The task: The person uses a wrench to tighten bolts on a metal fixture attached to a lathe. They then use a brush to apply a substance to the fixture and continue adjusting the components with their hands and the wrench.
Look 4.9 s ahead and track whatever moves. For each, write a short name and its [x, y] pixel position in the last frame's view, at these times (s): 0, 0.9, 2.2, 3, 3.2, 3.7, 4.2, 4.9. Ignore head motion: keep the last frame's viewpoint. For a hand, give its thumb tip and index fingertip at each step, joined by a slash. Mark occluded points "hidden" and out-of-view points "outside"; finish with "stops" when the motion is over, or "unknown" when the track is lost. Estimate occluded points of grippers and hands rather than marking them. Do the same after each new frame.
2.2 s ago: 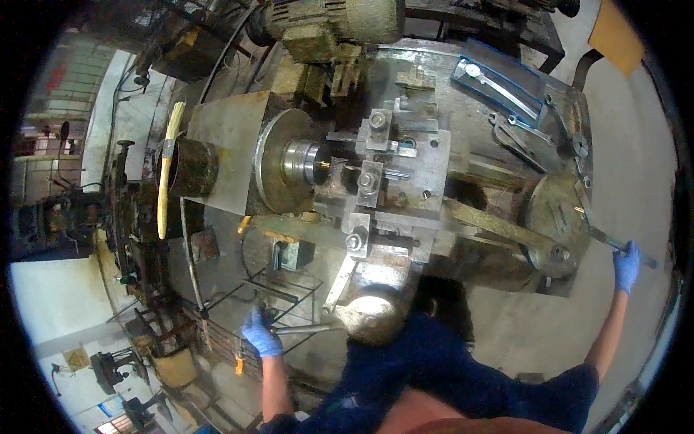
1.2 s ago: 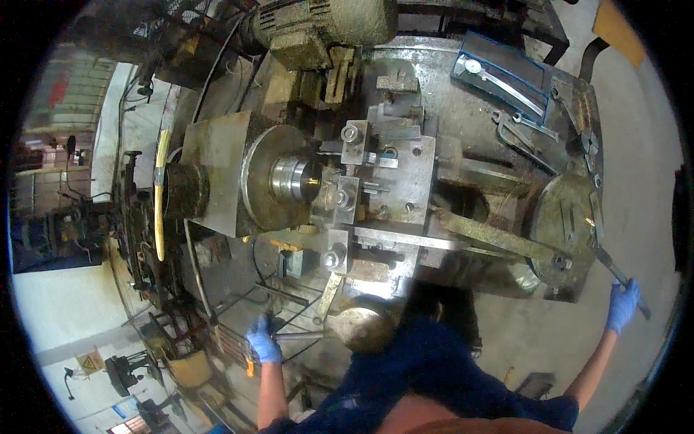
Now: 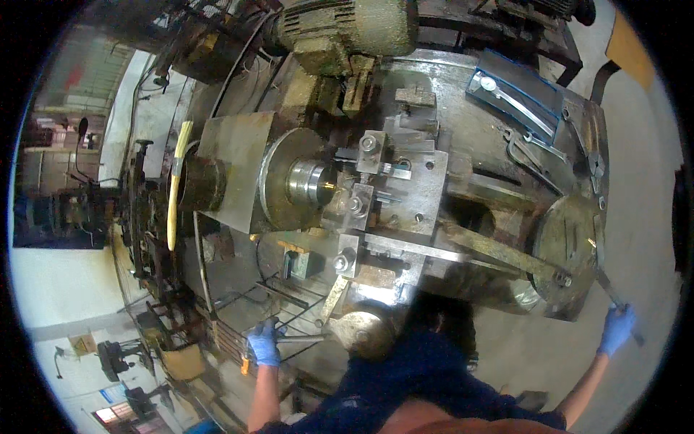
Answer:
flat steel feed lever: [614, 298] [614, 297] [638, 247] stops
left hand: [270, 323]/[273, 321] [268, 320]/[271, 318] [304, 187]/[315, 160] [343, 188]/[353, 160] [342, 189]/[353, 162] [343, 187]/[358, 167] [340, 181]/[351, 168] [342, 181]/[358, 167]
right hand: [617, 307]/[629, 306] [616, 307]/[628, 306] [541, 246]/[546, 208] [458, 227]/[474, 206] [420, 224]/[422, 194] [408, 209]/[404, 192] stops

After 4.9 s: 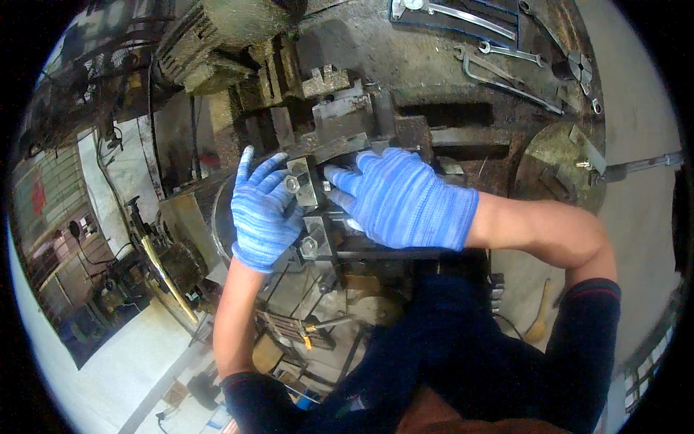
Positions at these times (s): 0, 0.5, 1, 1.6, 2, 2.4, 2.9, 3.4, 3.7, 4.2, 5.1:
left hand: [292, 199]/[299, 182] [295, 198]/[301, 178] [299, 194]/[301, 181] [288, 195]/[287, 166] [283, 191]/[284, 170] [271, 185]/[269, 163] [305, 182]/[311, 164] [304, 185]/[315, 163] [302, 181]/[304, 161] [301, 181]/[311, 160] [308, 176]/[312, 161]
right hand: [358, 205]/[352, 187] [357, 211]/[345, 186] [362, 214]/[347, 183] [369, 214]/[348, 180] [368, 214]/[350, 179] [368, 213]/[353, 177] [364, 212]/[350, 178] [366, 210]/[352, 175] stops

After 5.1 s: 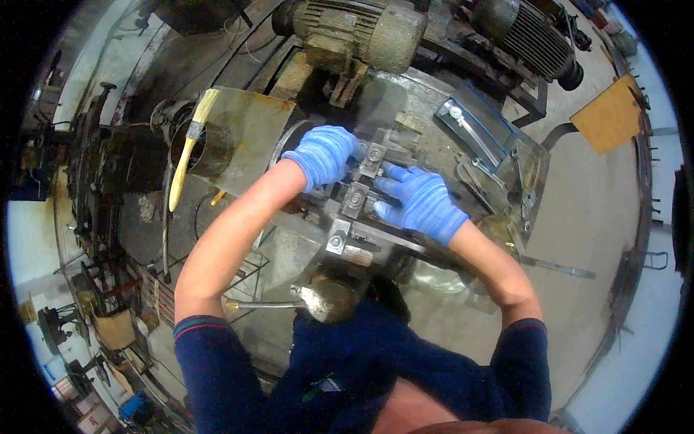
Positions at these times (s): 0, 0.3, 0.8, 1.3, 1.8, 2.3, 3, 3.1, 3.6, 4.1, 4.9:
left hand: [348, 164]/[354, 158] [347, 166]/[355, 158] [341, 166]/[356, 160] [346, 146]/[352, 135] [350, 164]/[356, 157] [337, 166]/[353, 159] [337, 165]/[353, 159] [339, 165]/[353, 159] [346, 165]/[356, 159] [348, 163]/[356, 159] [341, 167]/[348, 154]
right hand: [382, 206]/[379, 180] [381, 207]/[380, 181] [381, 206]/[380, 182] [381, 206]/[381, 182] [381, 205]/[381, 180] [381, 206]/[381, 180] [381, 206]/[381, 180] [381, 205]/[381, 180] [381, 206]/[381, 181] [381, 203]/[384, 180] [434, 202]/[438, 182]

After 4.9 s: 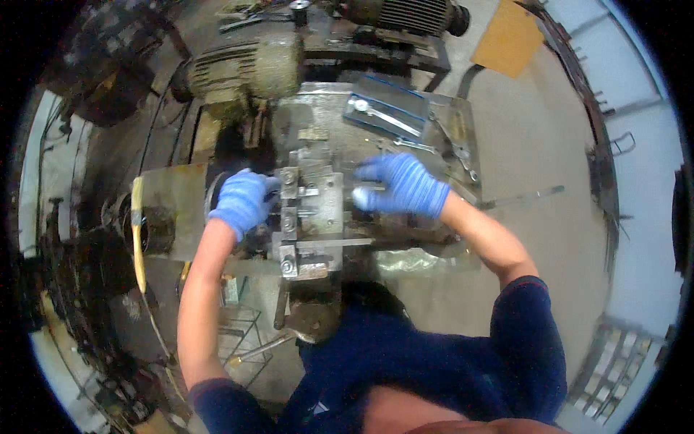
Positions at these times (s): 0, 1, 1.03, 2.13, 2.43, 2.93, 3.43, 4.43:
long offset ring wrench: [464, 158] [461, 157] [465, 157] [422, 178] [388, 197] [371, 178] [373, 173] [340, 224]
round steel cross-slide lever: [261, 349] [261, 350] [260, 348] [274, 337] [259, 348] [257, 355] stops
left hand: [272, 199]/[274, 185] [246, 341]/[242, 339] [246, 340]/[242, 338] [250, 340]/[253, 345] stops
right hand: [362, 195]/[361, 176] [462, 178]/[471, 173] [463, 177]/[471, 173] [402, 262]/[431, 274] [407, 264]/[444, 269] [415, 196]/[445, 191] [409, 189]/[436, 182] [364, 264]/[356, 272]

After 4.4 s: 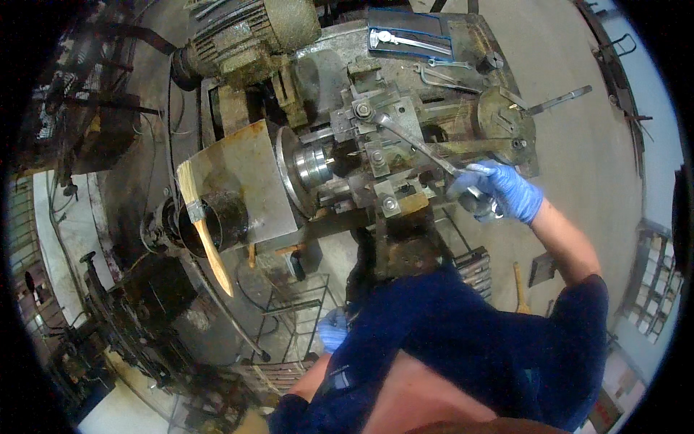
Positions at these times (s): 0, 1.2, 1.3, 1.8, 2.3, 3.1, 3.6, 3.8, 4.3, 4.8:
long offset ring wrench: [423, 149] [508, 119] [471, 115] [429, 100] [412, 80] [438, 120] [463, 93] [557, 70] [512, 64] [503, 65]
round steel cross-slide lever: [351, 318] [351, 316] [353, 315] [356, 314] [359, 311] [362, 300] [364, 297] [357, 304] [348, 309] [339, 299]
steel tool slide fixture with bolted clamps: [396, 152] [396, 152] [396, 152] [396, 152] [396, 152] [396, 152] [396, 152] [396, 152] [374, 152] [367, 141]
left hand: [339, 309]/[346, 314] [339, 308]/[342, 312] [340, 308]/[344, 311] [341, 308]/[344, 308] [340, 308]/[345, 310] [336, 306]/[339, 307] [335, 304]/[338, 310] [331, 306]/[335, 312] [322, 313]/[325, 316] [313, 309]/[317, 313]
right hand: [467, 180]/[454, 193] [471, 209]/[463, 195] [474, 186]/[482, 176] [474, 125]/[495, 117] [462, 78]/[472, 60] [458, 131]/[490, 132] [479, 116]/[504, 121] [527, 67]/[540, 84] [500, 74]/[510, 78] [546, 88]/[550, 84]

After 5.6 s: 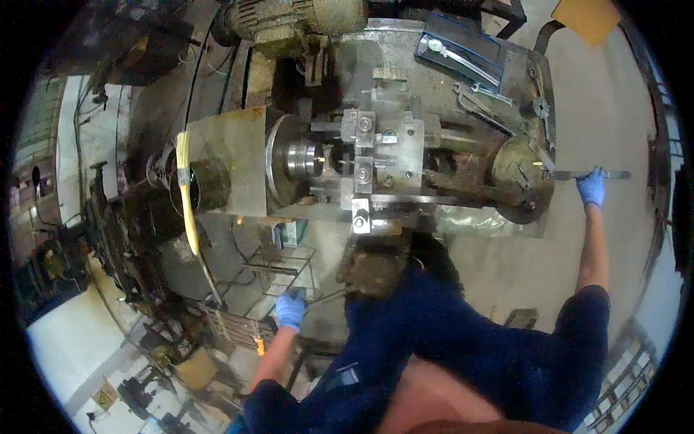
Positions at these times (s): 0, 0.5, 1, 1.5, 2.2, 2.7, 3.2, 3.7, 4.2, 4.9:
long offset ring wrench: [545, 119] [545, 119] [543, 121] [588, 112] [425, 174] [421, 169] [435, 141] [439, 100] [458, 145] [463, 142]
round steel cross-slide lever: [320, 301] [316, 297] [312, 303] [326, 293] [351, 282] [349, 284] [349, 281] [328, 297] [319, 304] [318, 302]
left hand: [303, 292]/[301, 293] [297, 290]/[297, 293] [292, 290]/[290, 290] [310, 289]/[305, 283] [359, 292]/[354, 273] [361, 290]/[359, 268] [357, 288]/[358, 275] [308, 289]/[304, 285] [306, 293]/[306, 294] [307, 291]/[308, 293]
right hand: [585, 178]/[599, 166] [568, 114]/[573, 122] [530, 139]/[542, 139] [561, 138]/[559, 150] [448, 227]/[474, 232] [440, 220]/[466, 230] [469, 178]/[498, 191] [481, 100]/[502, 98] [487, 184]/[524, 193] [488, 182]/[526, 192]

